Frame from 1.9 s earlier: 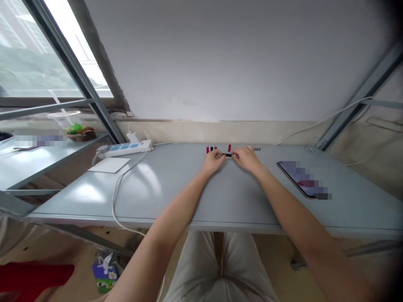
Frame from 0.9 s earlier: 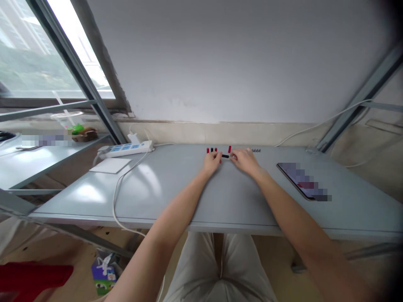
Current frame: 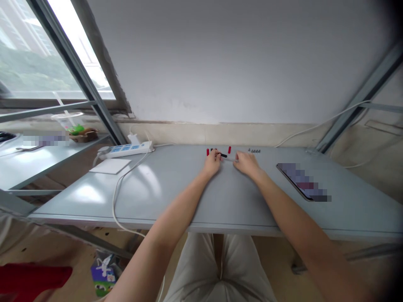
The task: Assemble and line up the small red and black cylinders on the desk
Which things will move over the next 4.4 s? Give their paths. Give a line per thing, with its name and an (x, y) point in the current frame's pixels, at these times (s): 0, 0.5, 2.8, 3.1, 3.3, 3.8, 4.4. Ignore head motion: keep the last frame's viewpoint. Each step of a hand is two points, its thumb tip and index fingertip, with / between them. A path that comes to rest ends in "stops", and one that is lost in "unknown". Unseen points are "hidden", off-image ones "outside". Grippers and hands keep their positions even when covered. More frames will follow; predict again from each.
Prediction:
small black cylinder: (224, 155) (224, 158) hidden hidden (230, 150) stops
small red cylinder: (216, 150) (216, 150) (216, 150) (216, 150) (216, 150) (215, 151) (225, 156)
right hand: (236, 161)/(236, 159) (237, 159)/(237, 160) (234, 156)/(234, 156) (234, 157)/(234, 156) (235, 157)/(235, 157) (234, 159)/(234, 162) (231, 153)/(229, 161)

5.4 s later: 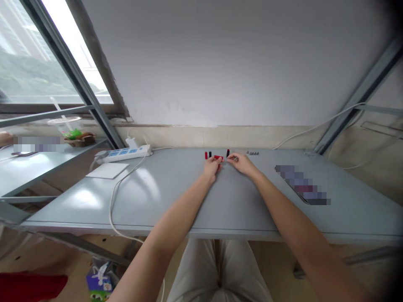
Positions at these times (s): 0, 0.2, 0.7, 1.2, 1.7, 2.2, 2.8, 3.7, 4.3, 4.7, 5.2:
small red cylinder: (218, 158) (218, 158) (223, 159) (228, 158) stops
small black cylinder: (210, 154) (210, 154) (210, 154) (210, 154) (210, 154) (210, 154) (215, 156) (221, 158) stops
left hand: (222, 158)/(223, 160) (223, 158)/(223, 160) (226, 161)/(226, 163) (228, 160)/(228, 160) (228, 159)/(226, 158) (228, 160)/(225, 157) (213, 164)/(208, 148) (216, 158)/(218, 155) (217, 158)/(218, 155) (216, 158)/(219, 157) (224, 160)/(222, 161)
right hand: (228, 160)/(227, 160) (229, 163)/(228, 161) (236, 164)/(235, 163) (233, 162)/(234, 161) (232, 162)/(233, 161) (232, 162)/(233, 161) (232, 161)/(233, 161) (229, 155)/(229, 163) (229, 157)/(229, 160) (228, 162)/(228, 162) (229, 165)/(228, 163)

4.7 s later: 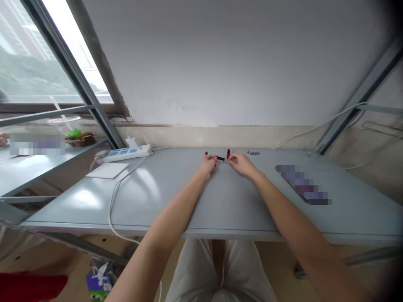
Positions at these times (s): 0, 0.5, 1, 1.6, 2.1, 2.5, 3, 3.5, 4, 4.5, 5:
small red cylinder: (207, 154) (207, 154) (207, 154) (207, 154) (207, 154) (210, 155) (214, 158) (217, 160) stops
left hand: (217, 157)/(219, 157) (224, 160)/(222, 161) (224, 164)/(222, 163) (228, 162)/(227, 162) (229, 163)/(227, 164) (213, 160)/(213, 148) (207, 159)/(208, 151) (213, 161)/(216, 159) (215, 160)/(218, 158) (214, 156)/(216, 159) (220, 160)/(219, 161)
right hand: (228, 162)/(228, 162) (229, 165)/(229, 163) (239, 163)/(239, 163) (234, 164)/(235, 164) (234, 164)/(235, 164) (234, 163)/(234, 164) (234, 164)/(234, 164) (230, 161)/(232, 166) (226, 157)/(229, 164) (224, 163)/(226, 164) (225, 165)/(226, 166)

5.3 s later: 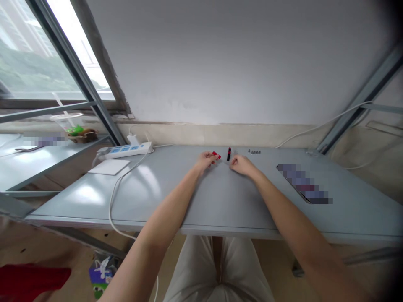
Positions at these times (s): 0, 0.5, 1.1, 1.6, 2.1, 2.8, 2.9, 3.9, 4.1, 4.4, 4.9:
small red cylinder: (217, 155) (225, 160) (228, 160) (227, 161) (226, 161) (228, 157) (228, 157) (230, 158) (226, 157) (223, 155) (212, 151)
left hand: (219, 157)/(218, 158) (227, 164)/(225, 165) (229, 165)/(227, 165) (230, 168)/(231, 157) (222, 162)/(225, 161) (224, 156)/(225, 156) (224, 156)/(225, 156) (229, 158)/(227, 157) (229, 158)/(228, 158) (226, 157)/(226, 160) (213, 155)/(212, 155)
right hand: (232, 167)/(231, 166) (238, 164)/(238, 165) (235, 166)/(236, 165) (235, 165)/(236, 163) (236, 164)/(236, 164) (240, 164)/(238, 162) (240, 164)/(238, 162) (233, 161)/(230, 160) (230, 161)/(228, 160) stops

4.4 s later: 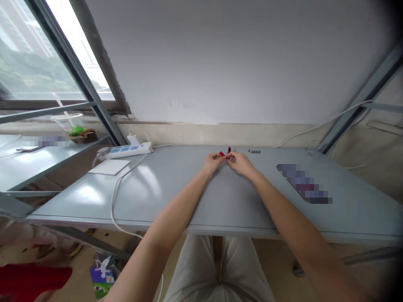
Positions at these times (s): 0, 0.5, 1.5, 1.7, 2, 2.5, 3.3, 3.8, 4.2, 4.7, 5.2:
small red cylinder: (222, 154) (212, 150) (203, 151) stops
left hand: (226, 157)/(226, 160) (213, 154)/(212, 155) (206, 157)/(203, 158) (207, 157)/(203, 158) (208, 152)/(206, 155) (227, 163)/(229, 150) (220, 160)/(220, 158) (220, 160)/(220, 159) (221, 160)/(221, 159) stops
right hand: (227, 161)/(225, 159) (228, 161)/(226, 158) (239, 157)/(239, 161) (239, 161)/(241, 164) (236, 162)/(241, 163) (237, 162)/(240, 161) (233, 161)/(236, 160) (234, 161)/(235, 161) (238, 162)/(237, 160) stops

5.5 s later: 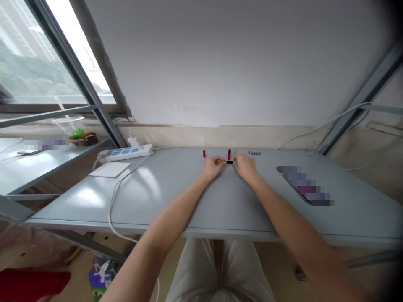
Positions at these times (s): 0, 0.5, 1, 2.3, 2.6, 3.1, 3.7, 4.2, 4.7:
small red cylinder: (229, 157) (229, 157) (229, 157) (229, 157) (229, 157) (225, 159) (219, 160) (222, 159) (227, 160)
small black cylinder: (229, 163) (229, 162) (215, 155) (209, 153) stops
left hand: (226, 162)/(225, 162) (224, 160)/(223, 159) (200, 151)/(202, 154) (225, 165)/(226, 158) (229, 164)/(230, 151) (223, 160)/(224, 160) (217, 161)/(217, 161) (219, 160)/(218, 160) (224, 163)/(224, 162)
right hand: (237, 163)/(234, 161) (232, 166)/(231, 164) (214, 162)/(216, 162) (237, 166)/(237, 163) (235, 167)/(234, 163) (233, 167)/(232, 162) (231, 166)/(230, 163) (236, 158)/(235, 158) (230, 157)/(232, 159)

